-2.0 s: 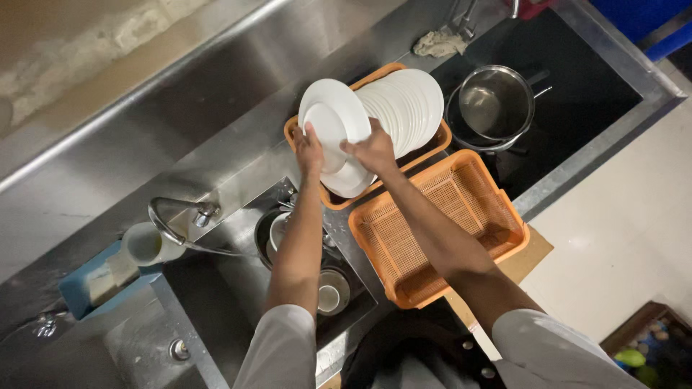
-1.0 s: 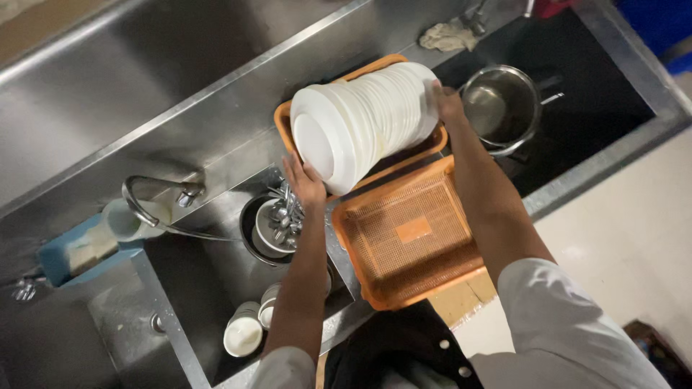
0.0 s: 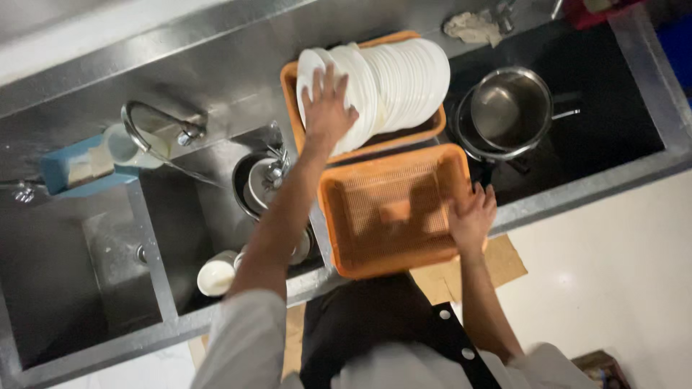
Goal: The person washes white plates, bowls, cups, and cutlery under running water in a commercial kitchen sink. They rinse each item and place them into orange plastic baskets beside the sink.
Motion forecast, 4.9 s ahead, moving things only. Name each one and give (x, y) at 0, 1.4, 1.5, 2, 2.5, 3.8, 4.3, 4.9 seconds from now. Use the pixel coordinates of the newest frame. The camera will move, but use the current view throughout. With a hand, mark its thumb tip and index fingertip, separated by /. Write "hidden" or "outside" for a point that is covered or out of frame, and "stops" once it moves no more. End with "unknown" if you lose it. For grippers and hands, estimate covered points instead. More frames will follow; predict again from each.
large white plate: (322, 97) (318, 104) (319, 106) (323, 103) (323, 99) (336, 103) (338, 113) (338, 113)
left hand: (355, 114)/(347, 77) (313, 87)/(302, 89) (309, 104)/(298, 108) (347, 109)/(330, 109) (334, 107)/(324, 106) (350, 138)/(345, 138) (371, 118)/(376, 110) (375, 106)/(372, 101)
right hand: (451, 201)/(479, 185) (460, 219)/(484, 200) (462, 218)/(486, 199) (461, 220)/(485, 201) (460, 220)/(485, 202) (459, 215)/(480, 194) (462, 213)/(479, 197) (459, 219)/(479, 199)

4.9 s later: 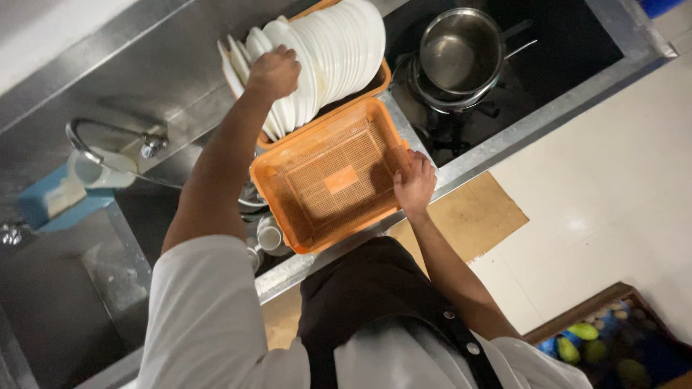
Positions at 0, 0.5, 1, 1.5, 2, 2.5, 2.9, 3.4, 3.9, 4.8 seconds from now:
orange perforated plastic basket: (335, 177) (332, 177) (324, 178) (351, 168) stops
large white bowl: (218, 183) (218, 183) (218, 183) (218, 183) (218, 183) (218, 183) (219, 175) (220, 187) (213, 184) (196, 199)
steel mixing bowl: (251, 194) (251, 194) (251, 194) (251, 194) (251, 194) (251, 194) (225, 187) (224, 192) (203, 187) (203, 187)
left hand: (289, 79)/(287, 74) (274, 81)/(272, 73) (232, 193)/(229, 193) (179, 229)/(167, 220) (151, 130)/(162, 139) (161, 170)/(166, 169) (213, 208)/(203, 207) (208, 228)/(201, 223) (211, 211)/(206, 203) (172, 214)/(194, 211)
right hand: (399, 175)/(412, 150) (395, 175)/(407, 150) (370, 170)/(379, 152) (128, 199)/(134, 199) (249, 233)/(251, 226) (221, 196)/(235, 187) (213, 215)/(220, 205) (226, 229)/(227, 219) (221, 223)/(224, 218) (218, 191)/(217, 192)

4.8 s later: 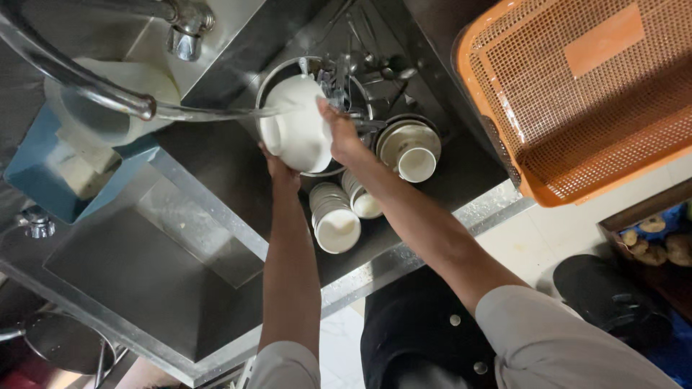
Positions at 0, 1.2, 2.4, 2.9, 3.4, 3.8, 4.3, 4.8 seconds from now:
large white bowl: (299, 124) (301, 121) (349, 145) (657, 45) (596, 48) (604, 47) stops
stack of small white plates: hidden hidden hidden hidden hidden hidden (280, 130) (296, 134)
steel mixing bowl: (316, 115) hidden hidden (280, 125) (300, 135) (313, 152) stops
bunch of steel cutlery: (346, 86) (346, 86) (346, 86) (346, 86) (310, 130) (307, 130) (254, 159) (288, 196)
left hand: (261, 141)/(283, 131) (257, 146)/(264, 124) (274, 78)/(292, 74) (263, 144)/(266, 144) (289, 135)/(294, 135) (306, 139)/(308, 143) (275, 140)/(266, 135) (250, 124)/(255, 126)
right hand: (321, 104)/(315, 103) (285, 88)/(291, 85) (371, 194)/(370, 159) (689, 133)/outside (521, 104)/(541, 84) (283, 133)/(277, 122) (260, 120)/(264, 118) (317, 117)/(330, 106)

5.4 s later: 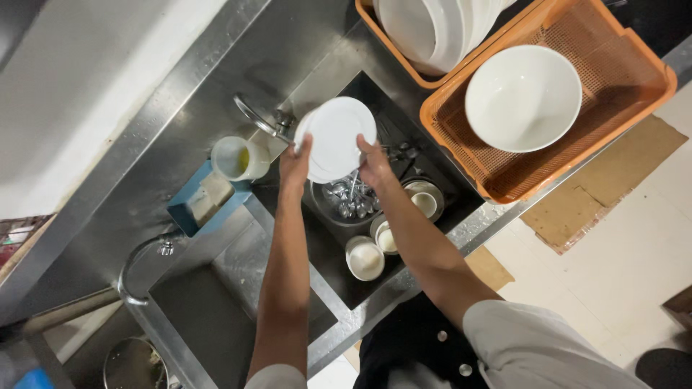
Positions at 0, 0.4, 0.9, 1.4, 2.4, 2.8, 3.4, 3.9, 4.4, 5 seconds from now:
stack of small white plates: (336, 138) (323, 140) (327, 137) (320, 150) (359, 194) (558, 99) outside outside hidden hidden
left hand: (310, 137)/(299, 135) (292, 139)/(291, 137) (314, 144)/(308, 134) (291, 156)/(271, 133) (311, 126)/(315, 135) (507, 27)/(512, 13) outside outside (541, 21)/outside (321, 203)/(320, 194)
right hand: (357, 137)/(354, 131) (344, 142)/(345, 128) (343, 142)/(338, 136) (335, 130)/(324, 135) (375, 207)/(372, 186) (571, 122)/(621, 76) (652, 4)/outside outside (526, 67)/(520, 59) (350, 155)/(353, 150)

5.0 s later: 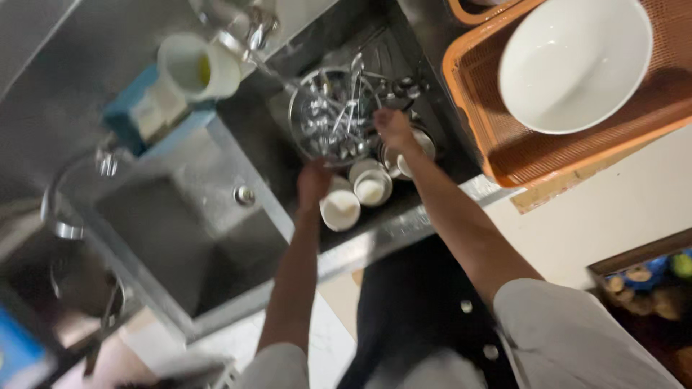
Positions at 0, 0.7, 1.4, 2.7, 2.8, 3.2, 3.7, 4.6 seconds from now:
steel mixing bowl: (337, 117) (337, 117) (337, 117) (325, 127) (323, 130) (337, 127) (313, 119) (307, 123)
bunch of steel cutlery: (342, 113) (342, 113) (346, 87) (341, 80) stops
left hand: (330, 168)/(330, 157) (373, 149)/(362, 148) (351, 103)/(340, 90) (337, 91)/(339, 85) (318, 109)/(319, 107) (387, 137)/(373, 109) (366, 137)/(349, 113) (362, 122)/(352, 108)
right hand: (374, 115)/(377, 108) (399, 116)/(399, 121) (388, 90)/(396, 73) (334, 140)/(337, 137) (326, 146)/(330, 140) (392, 117)/(393, 111) (384, 98)/(382, 90) (356, 113)/(362, 95)

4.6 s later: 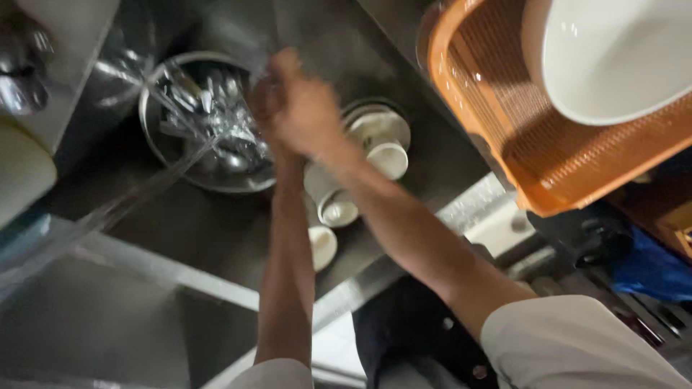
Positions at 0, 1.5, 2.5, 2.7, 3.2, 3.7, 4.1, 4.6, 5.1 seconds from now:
steel mixing bowl: (213, 122) (282, 90) (269, 253) (260, 290) (236, 329) (208, 363) (139, 369) (161, 345) (242, 210)
bunch of steel cutlery: (216, 121) (241, 134) outside outside outside outside outside outside (228, 324)
left hand: (296, 99)/(272, 83) (204, 98)/(202, 103) (181, 325)/(183, 308) (198, 340)/(182, 327) (224, 319)/(195, 315) (195, 349)/(178, 329) outside/(126, 368) (138, 378)/(133, 358) (214, 260)/(123, 271)
right hand: (280, 103)/(280, 69) (344, 92)/(354, 100) (339, 270)/(343, 276) (293, 333)/(299, 339) (258, 370)/(273, 383) outside outside outside (351, 146)/(355, 147)

